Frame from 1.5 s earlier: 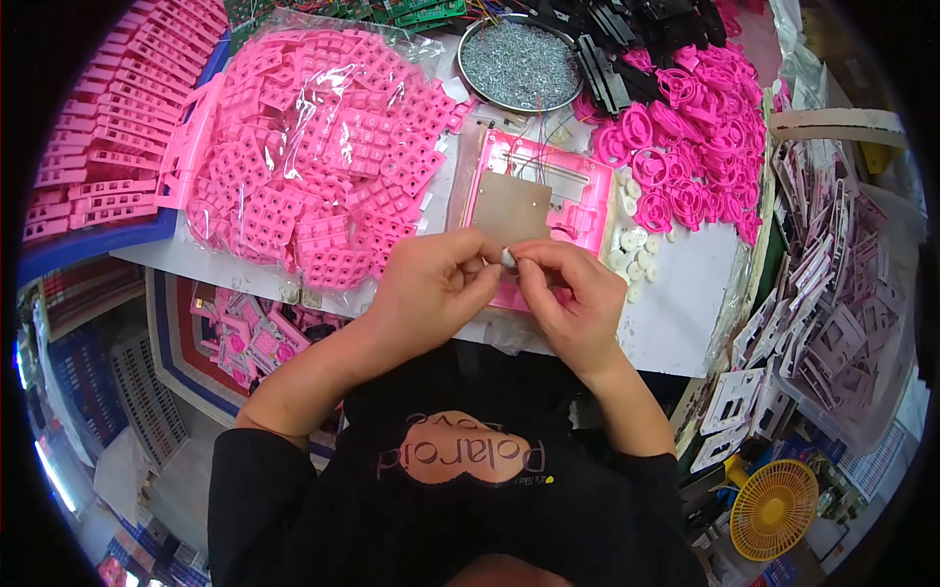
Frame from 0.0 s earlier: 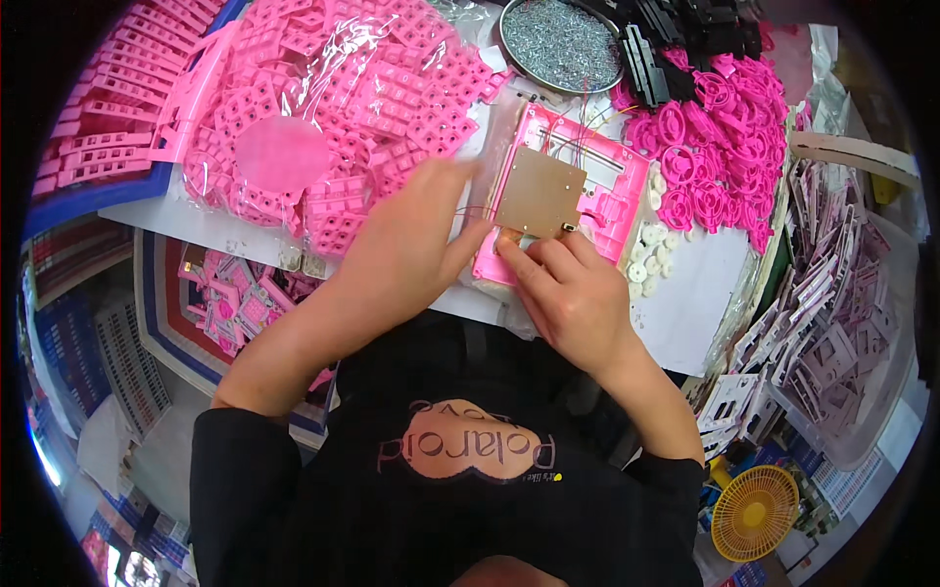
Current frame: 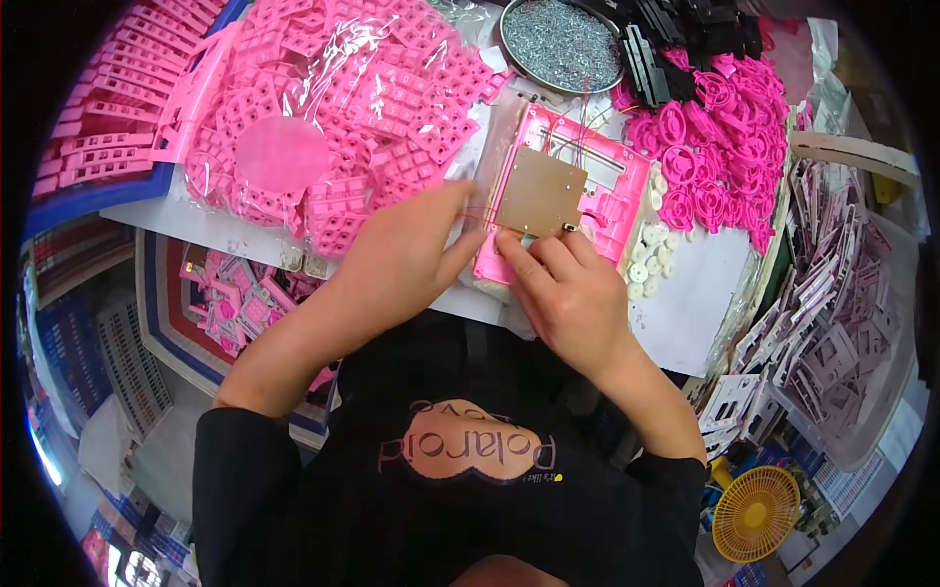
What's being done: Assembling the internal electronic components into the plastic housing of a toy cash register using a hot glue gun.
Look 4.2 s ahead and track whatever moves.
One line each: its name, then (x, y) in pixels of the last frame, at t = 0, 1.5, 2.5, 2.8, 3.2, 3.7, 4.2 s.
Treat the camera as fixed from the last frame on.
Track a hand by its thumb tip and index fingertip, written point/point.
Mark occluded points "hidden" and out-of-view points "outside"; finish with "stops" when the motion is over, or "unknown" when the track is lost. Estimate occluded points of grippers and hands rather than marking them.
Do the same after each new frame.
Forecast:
left hand: (467, 224)/(480, 180) (514, 263)/(537, 236) (507, 318)/(534, 299) (518, 321)/(571, 299) (523, 321)/(564, 295) (549, 237)/(564, 206) (570, 130)/(555, 104)
right hand: (523, 280)/(512, 242) (594, 284)/(599, 271) (571, 306)/(580, 296) (573, 307)/(585, 292) (596, 271)/(600, 268) (579, 151)/(594, 159) (555, 201)/(554, 186)

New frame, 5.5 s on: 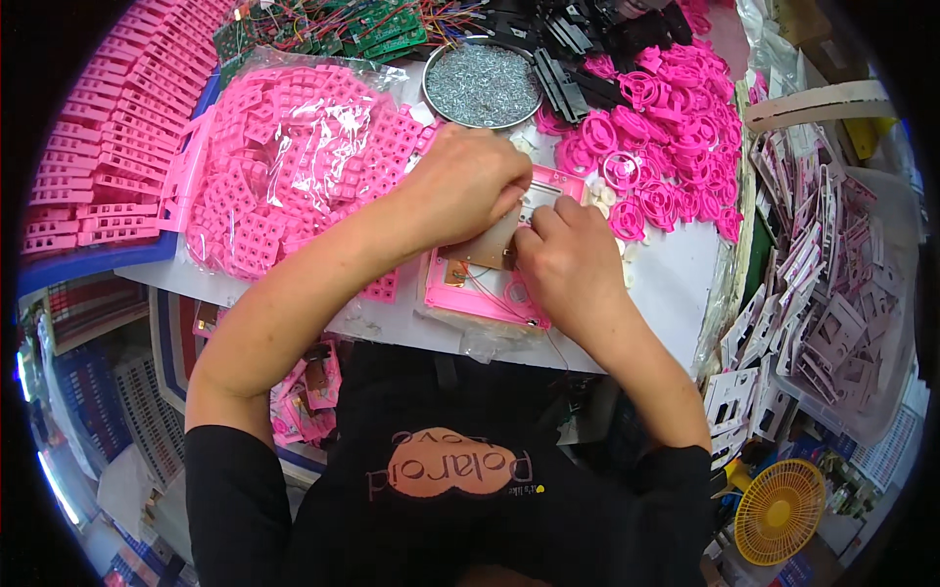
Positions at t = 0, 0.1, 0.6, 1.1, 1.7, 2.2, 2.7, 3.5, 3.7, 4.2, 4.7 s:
left hand: (515, 190)/(512, 183) (516, 198)/(513, 191) (517, 219)/(518, 213) (524, 195)/(520, 180) (520, 193)/(517, 187) (523, 195)/(531, 186) (490, 205)/(491, 192) (448, 217)/(448, 197) (453, 201)/(453, 164) (494, 196)/(496, 188) (488, 206)/(488, 190)
right hand: (529, 255)/(531, 249) (530, 253)/(529, 244) (527, 251)/(527, 238) (553, 224)/(556, 213) (542, 246)/(533, 225) (538, 239)/(535, 205) (533, 249)/(527, 202) (452, 154)/(460, 140) (477, 156)/(483, 146) (516, 201)/(515, 177) (560, 125)/(575, 87)

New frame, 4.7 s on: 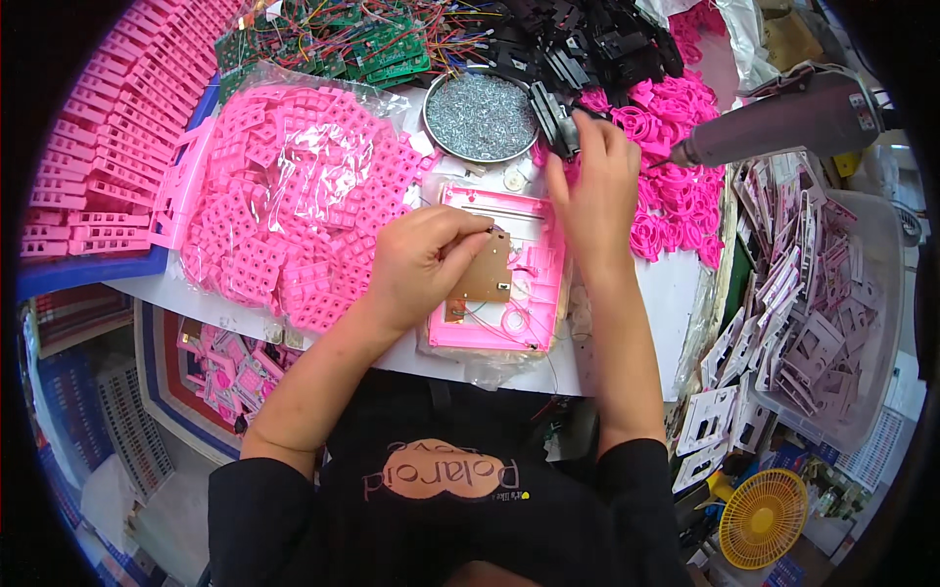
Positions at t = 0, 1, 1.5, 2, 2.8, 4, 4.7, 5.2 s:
black plastic mechanism: (555, 120) (500, 266) (495, 266) stops
gray electric screwdriver: (786, 120) (786, 120) (786, 120) (786, 120) (786, 120) (727, 256) (705, 46) (705, 46)
left hand: (484, 240)/(485, 225) (480, 248)/(484, 237) (468, 268)/(490, 251) (477, 247)/(474, 237) (476, 126)/(463, 119) (476, 275)/(470, 226) (479, 241)/(479, 226) (475, 252)/(475, 239)
right hand: (554, 160)/(570, 124) (538, 288)/(526, 246) (528, 286)/(508, 254) (523, 285)/(501, 255) (645, 205)/(671, 165) (626, 240)/(643, 184) (504, 245)/(505, 223) (516, 277)/(509, 223)

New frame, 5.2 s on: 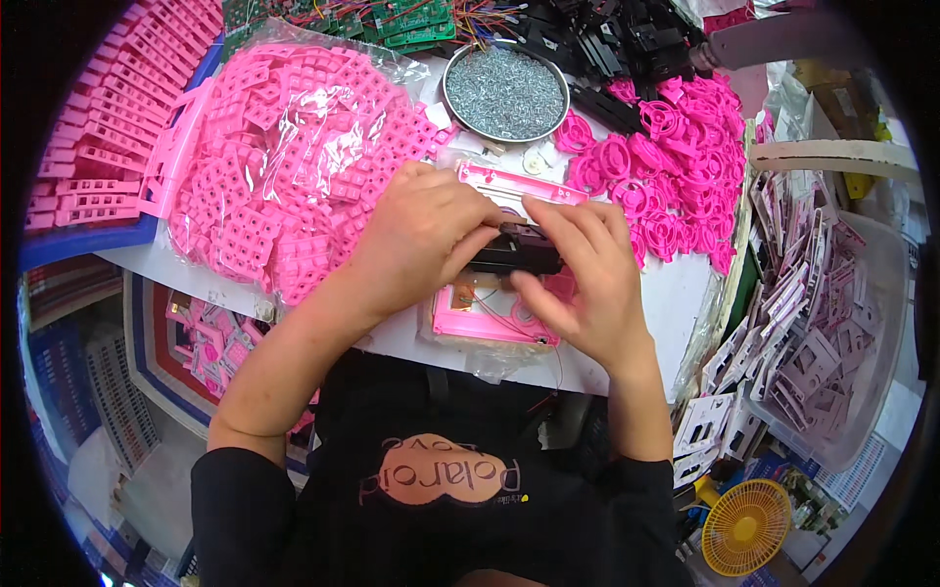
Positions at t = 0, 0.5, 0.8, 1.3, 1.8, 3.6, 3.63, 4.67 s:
left hand: (490, 236)/(492, 222) (491, 239)/(487, 232) (492, 238)/(490, 230) (492, 239)/(487, 226) (497, 227)/(488, 211) (511, 228)/(498, 217) (512, 229)/(499, 219) (507, 216)/(500, 206)
right hand: (533, 267)/(532, 209) (533, 278)/(537, 228) (534, 277)/(529, 230) (536, 274)/(519, 232) (536, 266)/(526, 233) (540, 275)/(535, 231) (540, 275)/(536, 230) (611, 265)/(635, 218)

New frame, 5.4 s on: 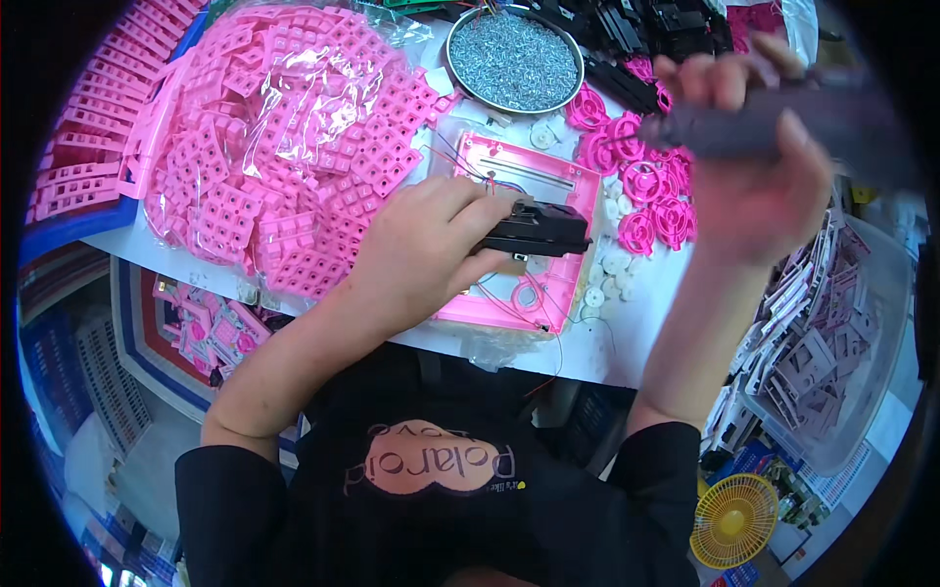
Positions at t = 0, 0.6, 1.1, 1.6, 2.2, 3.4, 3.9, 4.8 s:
black plastic mechanism: (532, 230) (508, 231) (513, 230) (512, 232) (507, 234) (512, 236) (525, 233) (528, 172)
gray electric screwdriver: (778, 126) (726, 264) (756, 331) (737, 307) (721, 311) (724, 292) (826, 147) (826, 147)
left hand: (494, 262)/(502, 208) (489, 267)/(498, 217) (501, 249)/(503, 226) (497, 263)/(511, 203) (490, 265)/(494, 222) (492, 268)/(492, 225) (501, 262)/(505, 209) (492, 251)/(500, 169)
right hand: (813, 147)/(751, 32) (637, 280)/(646, 192) (733, 371)/(740, 269) (665, 319)/(664, 226) (578, 291)/(599, 218) (571, 260)/(615, 209) (546, 279)/(560, 170) (565, 156)/(593, 145)

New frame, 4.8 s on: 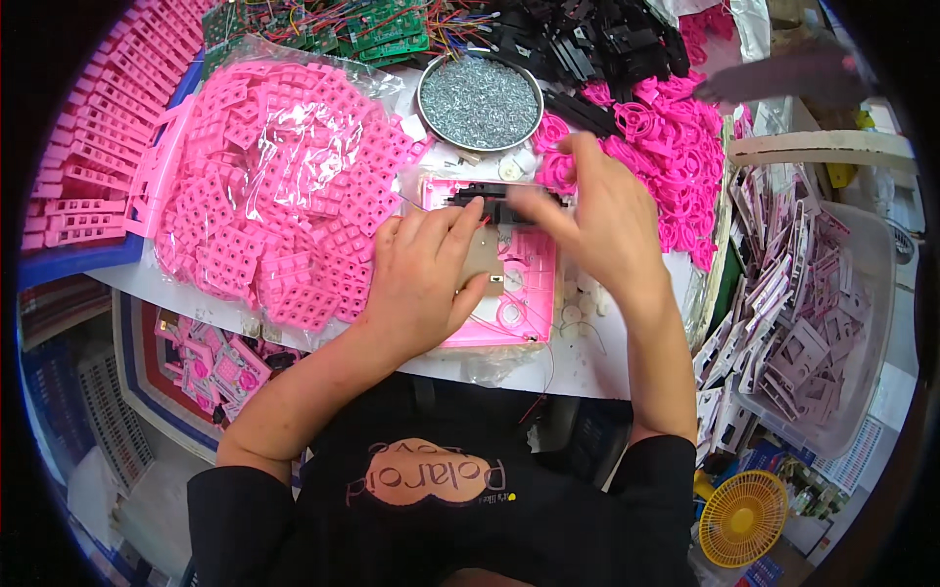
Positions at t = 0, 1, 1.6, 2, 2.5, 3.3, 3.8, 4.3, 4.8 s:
pink plastic toy housing with circuit board: (488, 267) (488, 267) (488, 267) (488, 267) (488, 267) (488, 267) (488, 267) (488, 267) (199, 434)
black plastic mechanism: (504, 204) (490, 200) (496, 201) (503, 203) (503, 203) (503, 203) (515, 206) (531, 210) (182, 397)
gray electric screwdriver: (783, 73) (783, 73) (783, 73) (774, 185) (752, 157) (749, 296) (707, 202) (719, 91) (775, 66)
left hand: (479, 279)/(481, 203) (461, 267)/(457, 192) (460, 264)/(475, 198) (485, 111)/(469, 107) (517, 123)/(503, 117) (522, 247)/(519, 240) (501, 227)/(512, 194) (507, 233)/(516, 204) (187, 412)/(172, 386)
right hand: (541, 188)/(566, 175) (518, 224)/(513, 174) (521, 230)/(516, 180) (700, 219)/(707, 185) (646, 149)/(654, 79) (678, 286)/(693, 195) (595, 161)/(610, 131) (646, 105)/(626, 52) (588, 175)/(607, 131)

